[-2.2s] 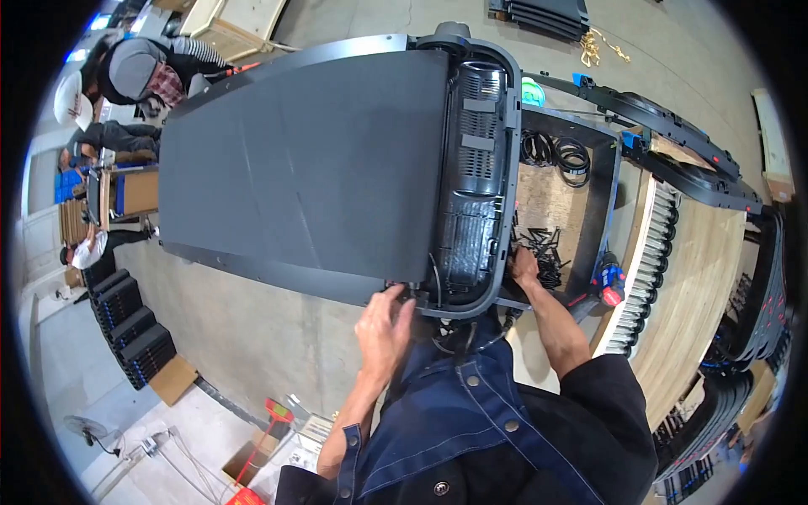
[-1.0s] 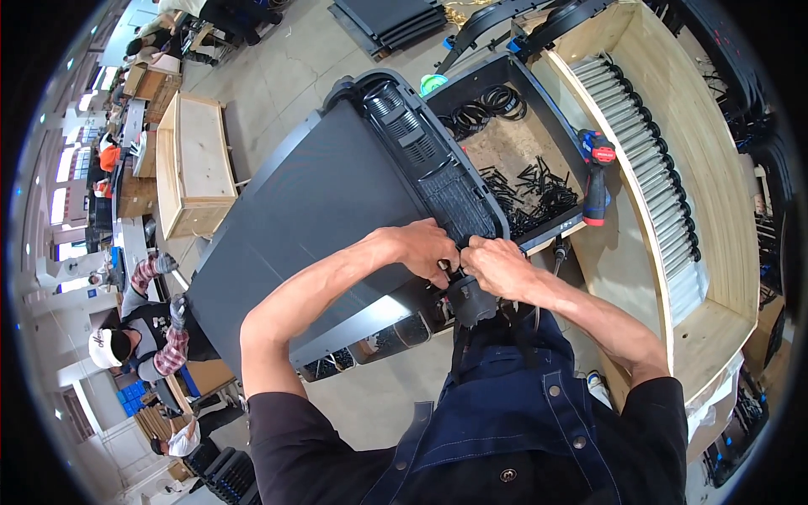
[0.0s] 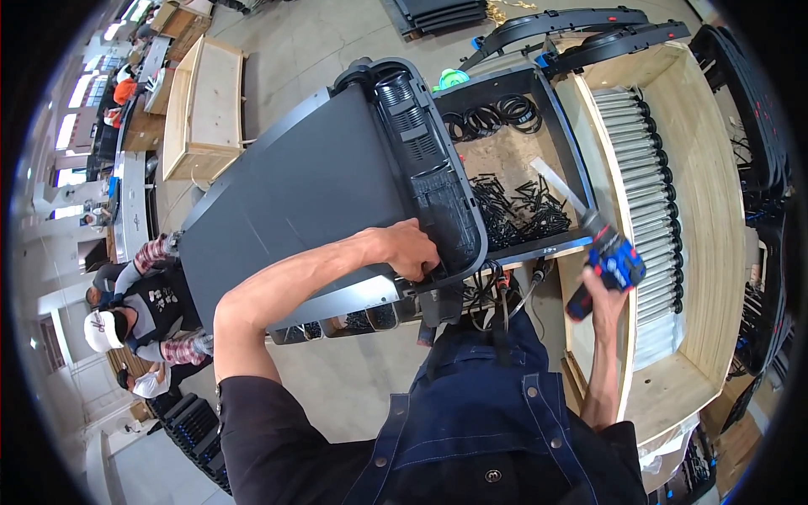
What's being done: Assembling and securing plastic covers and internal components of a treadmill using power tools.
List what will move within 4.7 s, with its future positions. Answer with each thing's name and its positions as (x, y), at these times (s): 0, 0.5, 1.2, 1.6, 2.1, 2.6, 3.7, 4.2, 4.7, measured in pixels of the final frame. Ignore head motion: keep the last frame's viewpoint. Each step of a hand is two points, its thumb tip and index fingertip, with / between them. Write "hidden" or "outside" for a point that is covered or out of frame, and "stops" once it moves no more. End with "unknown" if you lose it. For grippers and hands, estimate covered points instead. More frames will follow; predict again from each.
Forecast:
blue cordless drill with long bit: (611, 268) (561, 294) (563, 290) (565, 275) (563, 261) (558, 252) (599, 206) (557, 237) (557, 237)
left hand: (417, 279)/(416, 274) (417, 279)/(417, 274) (416, 279)/(417, 276) (415, 280)/(416, 275) (414, 280)/(418, 271) (428, 225)/(427, 212) (336, 265)/(320, 251) (329, 274)/(318, 256) (265, 282)/(254, 269)
right hand: (584, 269)/(595, 252) (545, 320)/(546, 294) (548, 316)/(549, 285) (552, 303)/(551, 288) (555, 293)/(553, 279) (550, 286)/(545, 271) (587, 219)/(602, 210) (531, 301)/(543, 283) (431, 246)/(436, 243)

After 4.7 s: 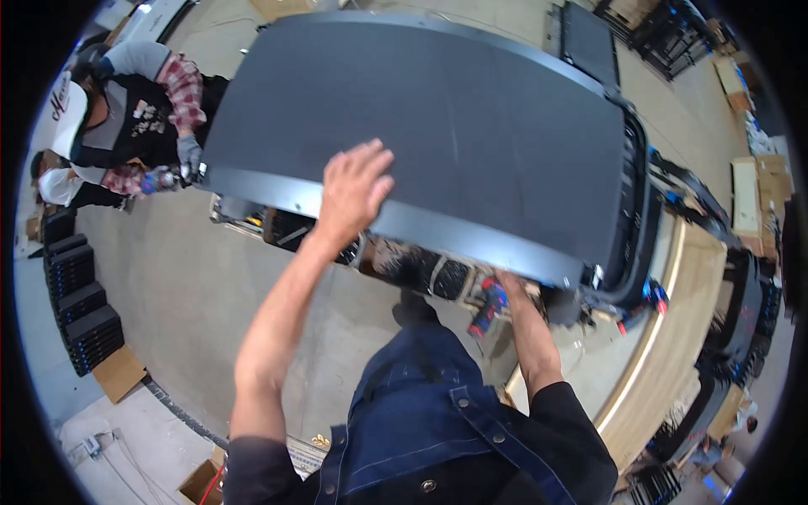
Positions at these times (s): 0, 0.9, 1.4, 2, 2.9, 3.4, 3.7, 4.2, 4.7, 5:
black treadmill deck: (436, 145) (436, 145) (436, 145) (436, 145) (398, 138) (399, 140) (398, 140) (396, 131) (389, 127) (389, 135)
left hand: (391, 180)/(390, 154) (360, 204)/(358, 180) (360, 203)/(356, 180) (359, 200)/(355, 179) (368, 212)/(358, 178) (341, 245)/(337, 198) (334, 242)/(338, 199) (321, 220)/(338, 196) stops
right hand: (486, 249)/(490, 248) (458, 241)/(458, 241) (476, 237)/(472, 238) (489, 246)/(483, 247) (477, 238)/(469, 229) (473, 244)/(462, 232) stops

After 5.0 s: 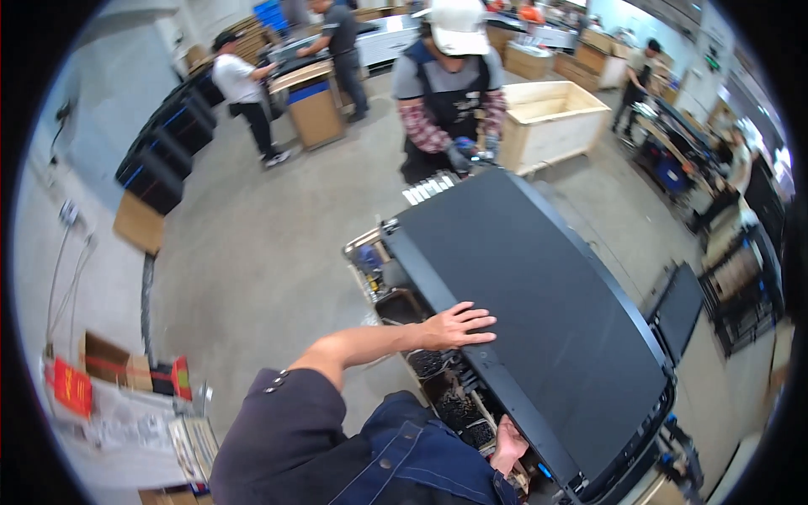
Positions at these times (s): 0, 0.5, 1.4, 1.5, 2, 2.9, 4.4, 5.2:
black treadmill deck: (533, 316) (538, 320) (535, 323) (535, 323) (536, 323) (546, 342) (562, 365) (549, 352)
left hand: (465, 341)/(495, 336) (460, 343)/(495, 339) (461, 341)/(495, 339) (461, 340)/(495, 339) (461, 341)/(496, 338) (462, 353)/(496, 352) (601, 285)/(603, 278) (465, 440)/(467, 436)
right hand: (532, 426)/(531, 413) (529, 427)/(528, 415) (529, 429)/(528, 415) (529, 429)/(528, 416) (529, 428)/(528, 415) (561, 464)/(565, 452) (474, 421)/(467, 427) (471, 470)/(489, 482)

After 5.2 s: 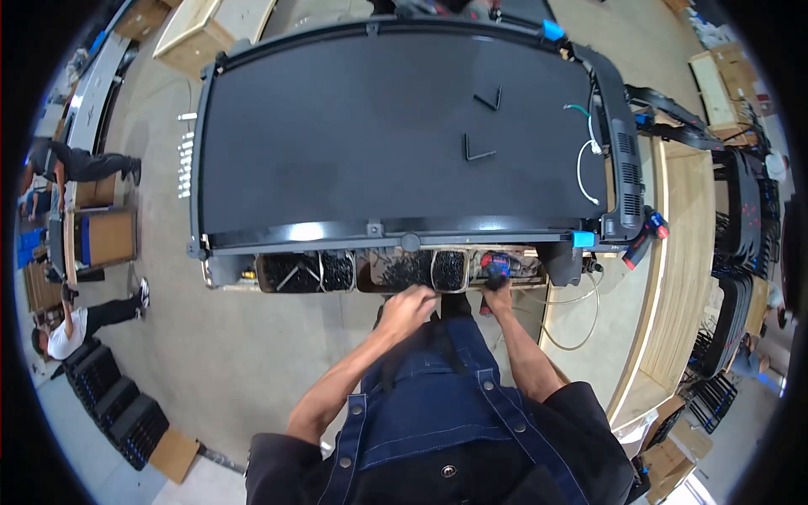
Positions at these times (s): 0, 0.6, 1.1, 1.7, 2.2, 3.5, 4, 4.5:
blue cordless drill with short bit: (495, 270) (540, 304) (518, 301) (521, 297) (531, 295) (593, 271) (598, 277) (603, 248)
black L-shaped bracket: (472, 153) (472, 153) (472, 153) (472, 153) (472, 153) (496, 182) (540, 219) (540, 212)
left hand: (429, 301)/(427, 295) (439, 285)/(438, 280) (437, 282)/(434, 277) (440, 281)/(439, 271) (456, 282)/(455, 268) (478, 177)/(473, 167) (524, 218)/(519, 221) (528, 210)/(532, 201)
right hand: (479, 287)/(505, 275) (543, 336)/(527, 316) (519, 318)/(516, 304) (519, 316)/(518, 304) (527, 318)/(524, 304) (568, 293)/(570, 274) (575, 296)/(581, 267) (596, 271)/(597, 255)

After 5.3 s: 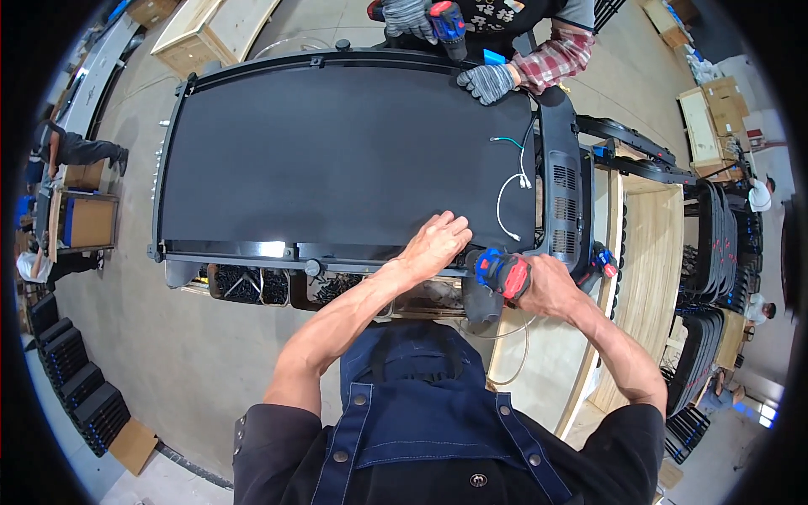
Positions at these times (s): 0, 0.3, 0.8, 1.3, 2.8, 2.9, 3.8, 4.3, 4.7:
blue cordless drill with short bit: (504, 274) (503, 267) (505, 281) (491, 347) (493, 339) (497, 340) (527, 337) (532, 323) (532, 314)
small black screws: hidden hidden hidden hidden (435, 303) (440, 302) (468, 298) (470, 285) (473, 294)
left hand: (457, 244)/(458, 243) (460, 248)/(461, 246) (390, 307)/(390, 297) (378, 303)/(380, 298) (426, 295)/(434, 300) (430, 293)/(439, 299) (457, 287)/(467, 290) (460, 281)/(473, 282) (455, 275)/(479, 284)
right hand: (518, 292)/(515, 272) (513, 291)/(518, 276) (519, 304)/(515, 281) (480, 369)/(485, 355) (478, 360)/(481, 346) (480, 360)/(485, 347) (504, 361)/(506, 340) (507, 354)/(510, 324) (511, 346)/(514, 320)

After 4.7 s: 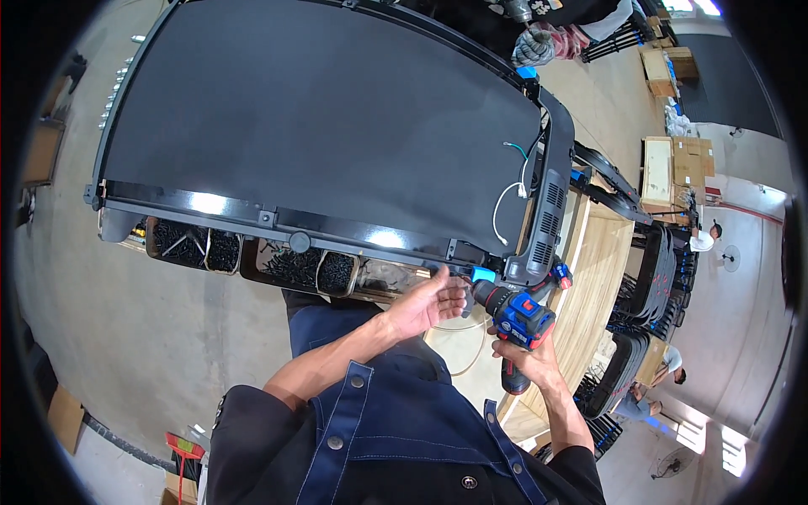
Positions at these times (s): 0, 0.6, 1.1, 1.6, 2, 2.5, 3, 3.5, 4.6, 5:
blue cordless drill with short bit: (519, 318) (519, 318) (518, 337) (504, 352) (511, 337) (513, 331) (515, 327) (525, 318) (509, 290) (509, 299)
small black screws: (460, 290) (459, 281) (453, 292) (450, 305) (450, 299) (450, 298) (453, 289) (458, 286) (467, 280) hidden
left hand: (444, 269)/(465, 281) (445, 269)/(461, 281) (442, 283)/(454, 290) (449, 294)/(450, 301) (446, 291)/(449, 297) (435, 271)/(456, 292) (442, 280)/(457, 287) (446, 271)/(467, 282) (461, 274)/(474, 289) (519, 303)/(505, 271)
right hand: (497, 347)/(499, 322) (497, 347)/(499, 321) (498, 360)/(501, 343) (496, 361)/(500, 337) (485, 365)/(484, 338) (489, 361)/(490, 330) (493, 358)/(493, 328) (504, 346)/(505, 324) (512, 312)/(507, 289) (510, 316)/(505, 286)

